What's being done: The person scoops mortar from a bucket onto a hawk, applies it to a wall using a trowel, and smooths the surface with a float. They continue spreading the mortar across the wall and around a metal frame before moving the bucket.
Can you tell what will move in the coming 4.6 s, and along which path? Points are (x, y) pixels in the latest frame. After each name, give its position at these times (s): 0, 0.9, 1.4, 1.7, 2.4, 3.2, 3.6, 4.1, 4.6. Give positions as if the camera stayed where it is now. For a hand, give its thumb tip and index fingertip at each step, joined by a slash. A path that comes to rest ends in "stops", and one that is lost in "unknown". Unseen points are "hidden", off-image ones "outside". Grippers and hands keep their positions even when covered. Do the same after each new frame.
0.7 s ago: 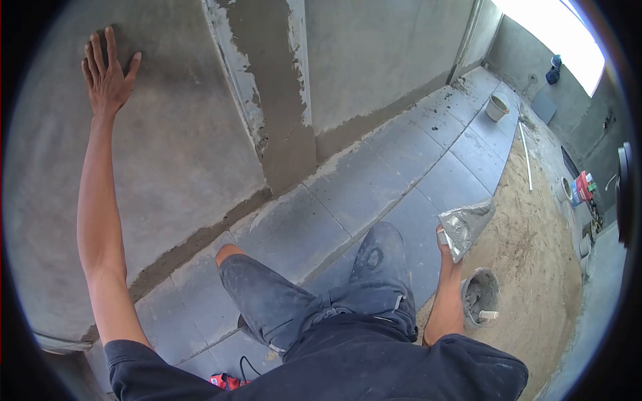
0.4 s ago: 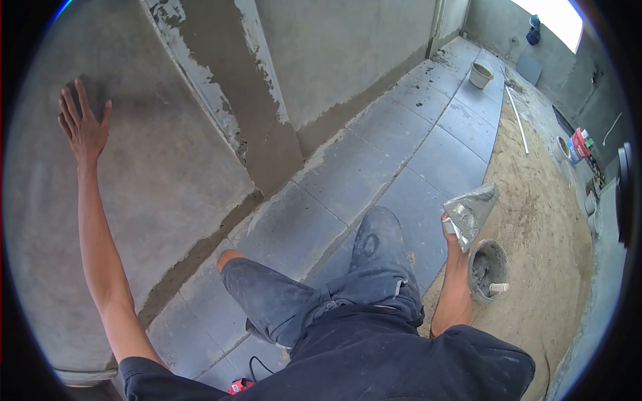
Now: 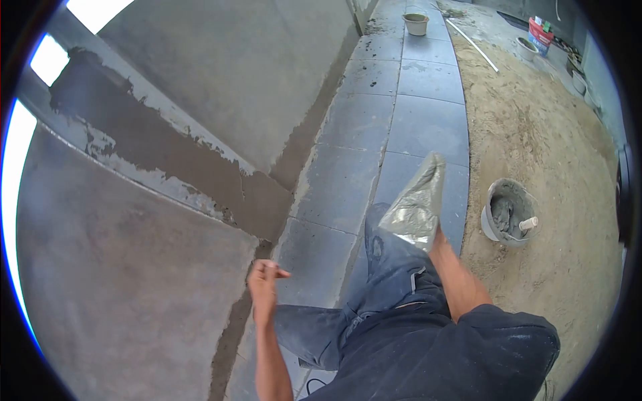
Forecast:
pointed plastering float (hawk): (417, 209) (359, 238) (413, 233) (452, 231) (460, 228) (496, 216) (503, 231) (501, 224) (504, 216)
white-handled trowel: (525, 226) (525, 226) (526, 213) (522, 227) (540, 212) (527, 243) (522, 243) (530, 228) (530, 255)
left hand: (271, 264)/(274, 266) (349, 255)/(373, 262) (395, 237)/(413, 242) (439, 239)/(452, 250) (453, 232)/(462, 243) (486, 221)/(493, 229) (495, 230)/(499, 237) (494, 225)/(496, 233) (498, 220)/(504, 228)
right hand: (423, 201)/(409, 200) (392, 236)/(398, 238) (529, 206)/(532, 211) (527, 215)/(535, 218) (550, 209)/(555, 211) (533, 273)/(538, 264) (521, 273)/(531, 261) (533, 244)/(537, 240) (525, 284)/(536, 274)

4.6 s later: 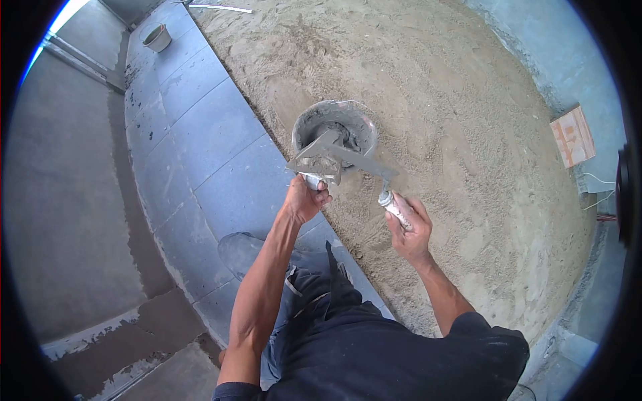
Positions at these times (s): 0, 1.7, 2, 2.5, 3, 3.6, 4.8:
pointed plastering float (hawk): (317, 158) (329, 130) (327, 136) stops
white-handled trowel: (375, 171) (358, 137) (358, 137) (358, 137) (358, 137) (358, 137) hidden
left hand: (311, 171)/(322, 174) (330, 156)/(314, 147) (286, 193)/(265, 176) (269, 370)/(244, 388) unknown
right hand: (390, 212)/(396, 192) (407, 178)/(405, 171) (308, 191)/(305, 174) (271, 295)/(257, 251) unknown

